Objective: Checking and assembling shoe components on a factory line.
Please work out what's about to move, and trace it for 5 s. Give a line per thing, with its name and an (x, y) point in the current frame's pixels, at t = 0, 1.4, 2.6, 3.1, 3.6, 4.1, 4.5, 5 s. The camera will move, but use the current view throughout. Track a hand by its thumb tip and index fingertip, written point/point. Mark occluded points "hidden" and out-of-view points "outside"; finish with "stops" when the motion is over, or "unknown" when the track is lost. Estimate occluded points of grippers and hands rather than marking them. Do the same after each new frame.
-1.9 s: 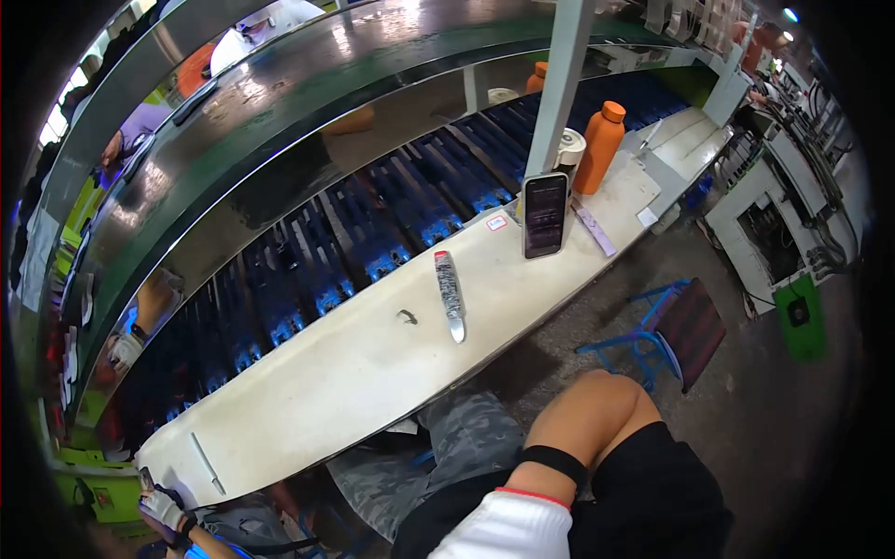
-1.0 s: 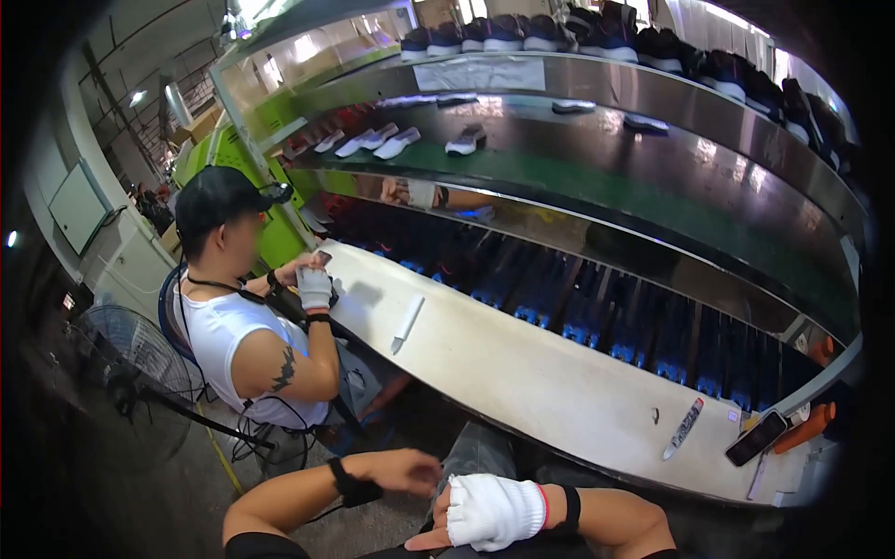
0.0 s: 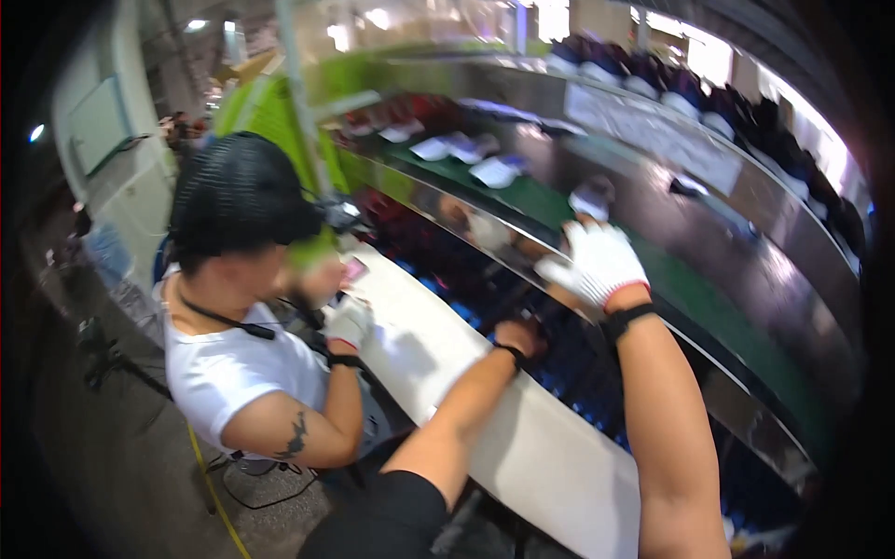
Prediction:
navy shoe upper with pink laces: hidden (589, 516) (586, 518) (556, 516) (539, 515) (587, 541) (592, 539) (580, 541)
white and navy shoe sole: (592, 198) (640, 527) (586, 537) (560, 539) (547, 536) (585, 555) outside (574, 557)
left hand: (545, 343)/(535, 325) (571, 527)/(588, 513) (565, 542)/(560, 523) (542, 547)/(562, 501) (525, 536)/(546, 483) (557, 552)/(586, 530) outside/(567, 550) (540, 533)/(568, 520)
right hand: (547, 268)/(574, 239) (624, 533)/(637, 527) (564, 540)/(585, 543) (544, 546)/(565, 526) (530, 538)/(547, 533) outside/(599, 534) outside/(597, 546) outside/(601, 554)

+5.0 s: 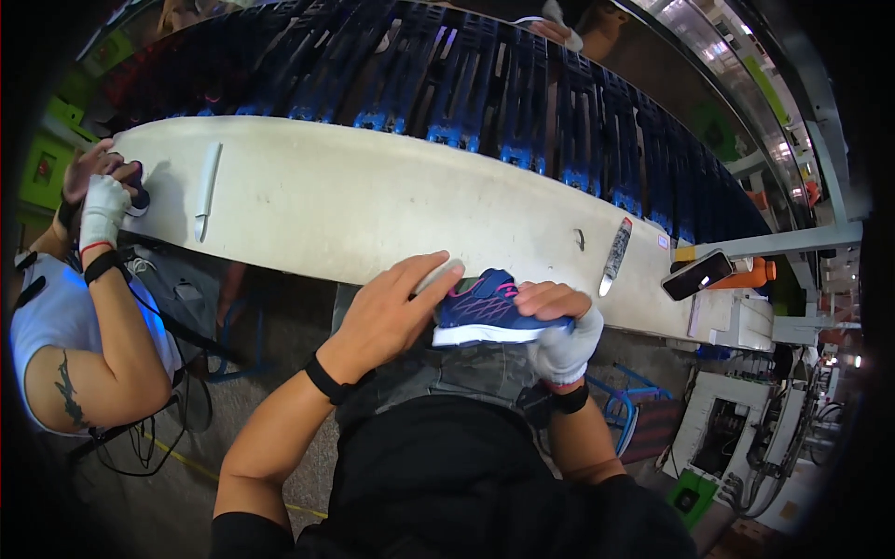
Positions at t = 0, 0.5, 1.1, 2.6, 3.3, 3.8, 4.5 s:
navy shoe upper with pink laces: (489, 305) (438, 251) (474, 231) (388, 239) hidden hidden hidden
white and navy shoe sole: (492, 335) (475, 247) (495, 229) (409, 266) hidden hidden hidden
left hand: (434, 314)/(458, 278) (443, 296)/(443, 227) (468, 267)/(448, 217) (342, 253)/(332, 220) (327, 211)/(340, 214) (271, 76)/(263, 57) (392, 221)/(398, 203)
right hand: (530, 333)/(535, 315) (441, 258)/(445, 194) (512, 205)/(486, 187) (405, 273)/(429, 197) outside outside outside

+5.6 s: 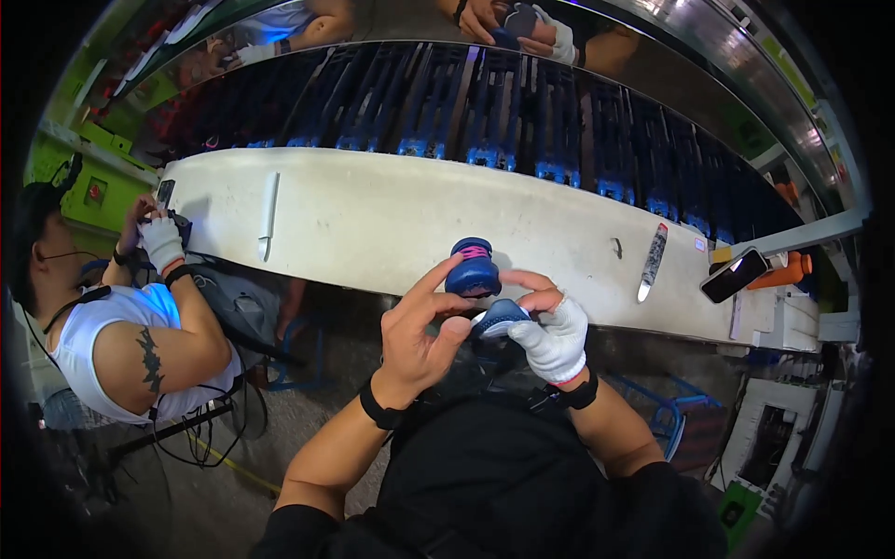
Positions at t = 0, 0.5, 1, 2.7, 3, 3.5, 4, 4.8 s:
navy shoe upper with pink laces: (473, 268) (472, 273) (456, 268) (454, 294) (455, 296) (417, 292) (423, 247) (496, 276)
white and navy shoe sole: (499, 320) (486, 305) (460, 294) (440, 326) (429, 335) (423, 311) (443, 251) hidden
left hand: (472, 311)/(461, 302) (490, 321)/(461, 310) (465, 314)/(435, 308) (481, 342)/(464, 329) (474, 349)/(456, 320) (422, 326)/(410, 279) (443, 284)/(425, 228) (491, 296)/(482, 243)
right hand: (505, 328)/(517, 309) (493, 327)/(515, 303) (475, 317)/(506, 306) (466, 351)/(484, 297) (474, 365)/(485, 326) (513, 253)/(488, 251) (479, 212)/(463, 201) (504, 246)/(492, 206)

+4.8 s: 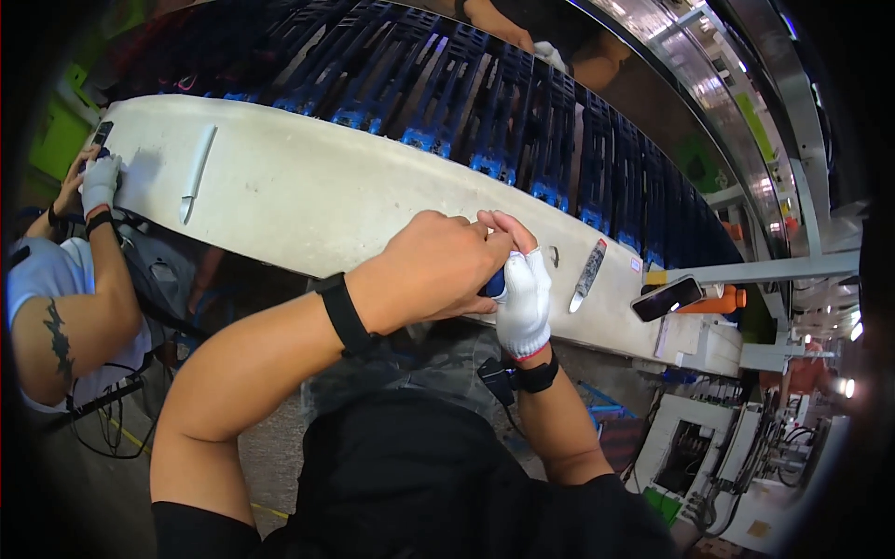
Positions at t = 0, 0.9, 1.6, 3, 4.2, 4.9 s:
navy shoe upper with pink laces: (494, 282) (441, 322) hidden outside hidden hidden
white and navy shoe sole: hidden (461, 357) hidden outside hidden hidden
navy shoe upper with pink laces: hidden hidden hidden (346, 220) (334, 209) (314, 207)
left hand: (483, 301)/(487, 248) (379, 358)/(369, 279) (356, 242)/(351, 232) (330, 212)/(326, 190) (329, 242)/(307, 206) (380, 208)/(383, 161)
right hand: (510, 254)/(497, 212) (396, 329)/(414, 272) outside outside (157, 16)/outside outside

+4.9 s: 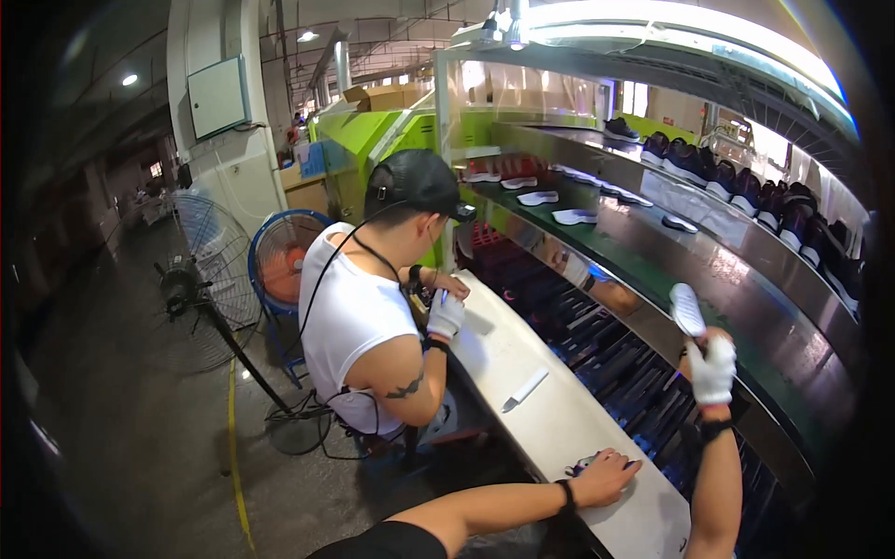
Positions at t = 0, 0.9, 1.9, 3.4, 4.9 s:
navy shoe upper with pink laces: (587, 467) (637, 526) (625, 523) (637, 538) (618, 488)
white and navy shoe sole: (687, 310) (635, 545) (627, 532) (636, 549) (637, 499)
left hand: (620, 486)/(638, 461) (616, 542)/(615, 534) (606, 544)/(620, 511) outside/(618, 546) (606, 510)/(617, 475)
right hand: (694, 347)/(703, 346) (625, 556)/(633, 551) (603, 542)/(624, 546) (613, 558)/(644, 541) (665, 486)/(654, 480)

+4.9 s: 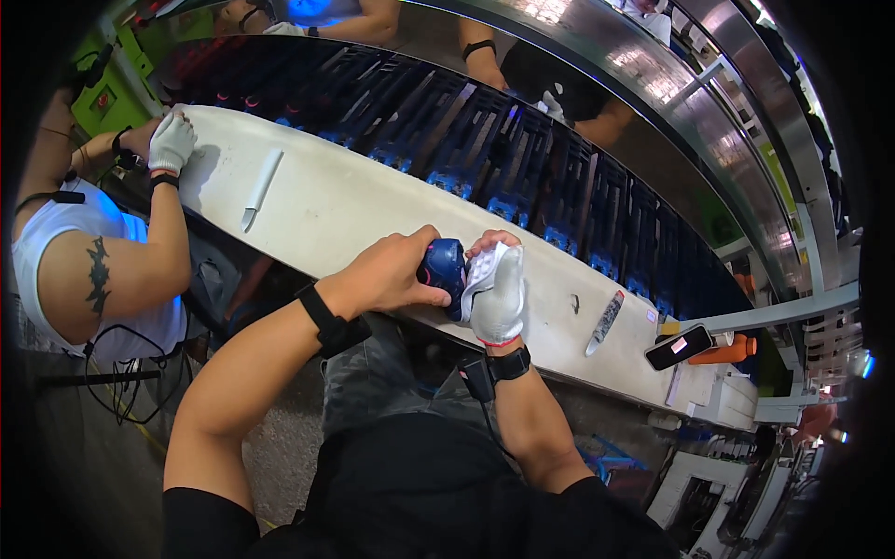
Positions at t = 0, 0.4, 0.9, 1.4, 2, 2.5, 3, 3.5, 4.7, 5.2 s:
navy shoe upper with pink laces: (443, 268) (505, 290) (449, 316) (407, 318) (518, 235) hidden (735, 47) (674, 102) (784, 39) hidden
white and navy shoe sole: (478, 277) (520, 290) (448, 338) (415, 342) (524, 259) hidden (742, 57) (694, 113) hidden hidden
left hand: (444, 302)/(435, 248) (492, 315)/(494, 268) (430, 373)/(460, 287) (404, 361)/(414, 306) (361, 227)/(356, 242) (363, 233)/(361, 238) (375, 251)/(365, 250) (379, 249)/(366, 250) (333, 133)/(330, 119) (330, 139)/(331, 118)
right hand: (513, 248)/(492, 241) (541, 261)/(511, 237) (451, 347)/(471, 297) (428, 348)/(443, 311) (577, 229)/(580, 218) (673, 55)/(668, 51) (721, 78)/(772, 83) (673, 120)/(704, 123) (603, 57)/(626, 70) (619, 58)/(639, 67)

